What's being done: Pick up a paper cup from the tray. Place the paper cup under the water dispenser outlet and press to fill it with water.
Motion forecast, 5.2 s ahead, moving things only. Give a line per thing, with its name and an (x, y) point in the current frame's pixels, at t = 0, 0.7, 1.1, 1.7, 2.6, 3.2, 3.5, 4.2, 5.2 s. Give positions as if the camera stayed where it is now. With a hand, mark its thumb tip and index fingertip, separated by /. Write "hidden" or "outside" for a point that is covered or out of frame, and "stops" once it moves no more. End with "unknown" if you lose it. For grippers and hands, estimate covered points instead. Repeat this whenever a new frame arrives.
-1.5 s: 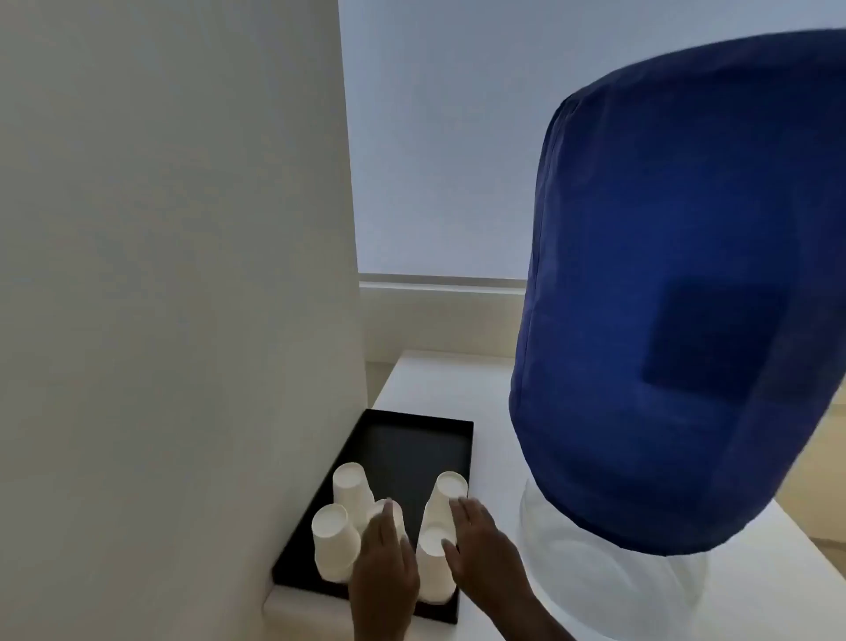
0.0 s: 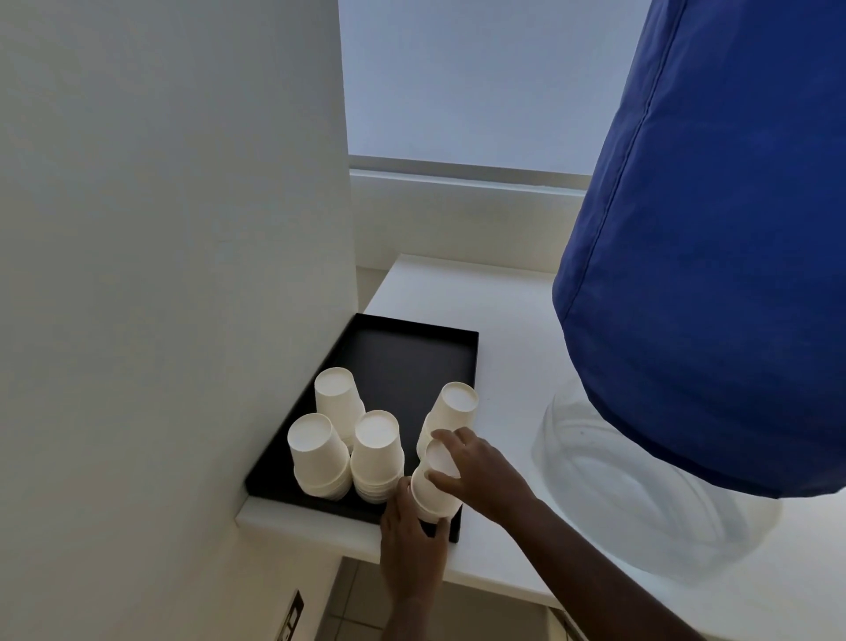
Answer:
white paper cup: (439, 474) (503, 476) (548, 594) outside outside outside stops
white dispenser tap lever: hidden outside outside outside (667, 623) (662, 619) stops
left hand: (447, 515)/(405, 477) (433, 498)/(425, 477) (531, 577)/(539, 572) outside/(669, 596) (669, 598)/(663, 601) (663, 595)/(654, 599) (653, 592)/(654, 600) (664, 601)/(656, 601) (661, 595)/(655, 598)
right hand: (425, 470)/(430, 429) (516, 478)/(535, 443) (550, 609)/(561, 576) outside outside/(649, 632) outside/(630, 625) outside/(627, 625) outside/(639, 630) outside/(641, 632)

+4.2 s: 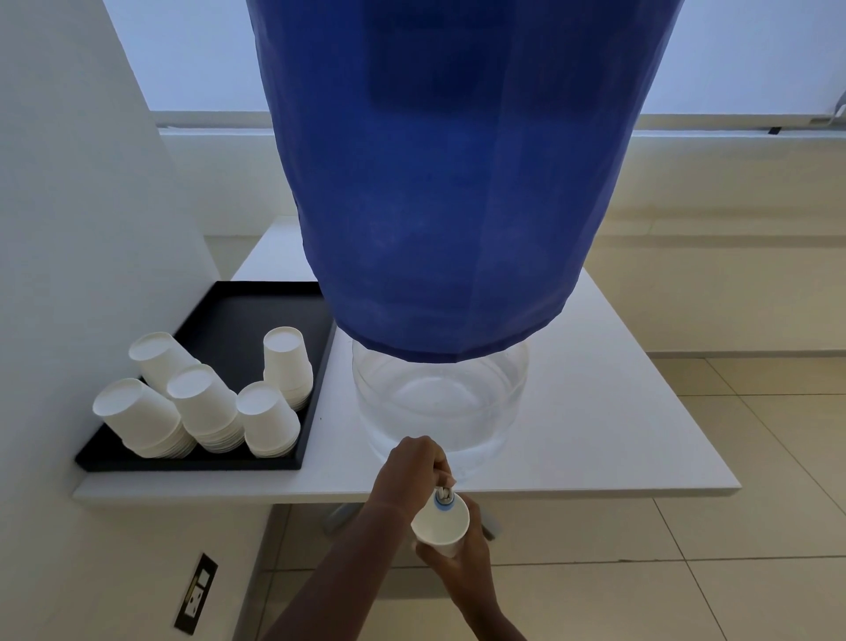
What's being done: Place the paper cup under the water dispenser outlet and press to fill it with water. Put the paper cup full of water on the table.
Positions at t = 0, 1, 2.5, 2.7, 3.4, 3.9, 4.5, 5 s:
white paper cup: (440, 525) (441, 525) (451, 532) (422, 517) (516, 543) (589, 449) (589, 432) (588, 436)
white dispenser tap lever: (443, 484) (442, 484) (448, 494) (446, 499) stops
left hand: (445, 471)/(443, 472) (443, 467)/(443, 471) (456, 536)/(456, 507) (443, 627)/(447, 567) (446, 584)/(439, 580) (519, 566)/(506, 526) (548, 570)/(522, 504) (567, 495)/(528, 494)
right hand: (414, 547)/(438, 499) (415, 547)/(438, 500) (409, 540)/(432, 506) (419, 536)/(432, 510) (488, 571)/(524, 520) (554, 466)/(598, 432) (563, 446)/(599, 416) (597, 479)/(613, 437)

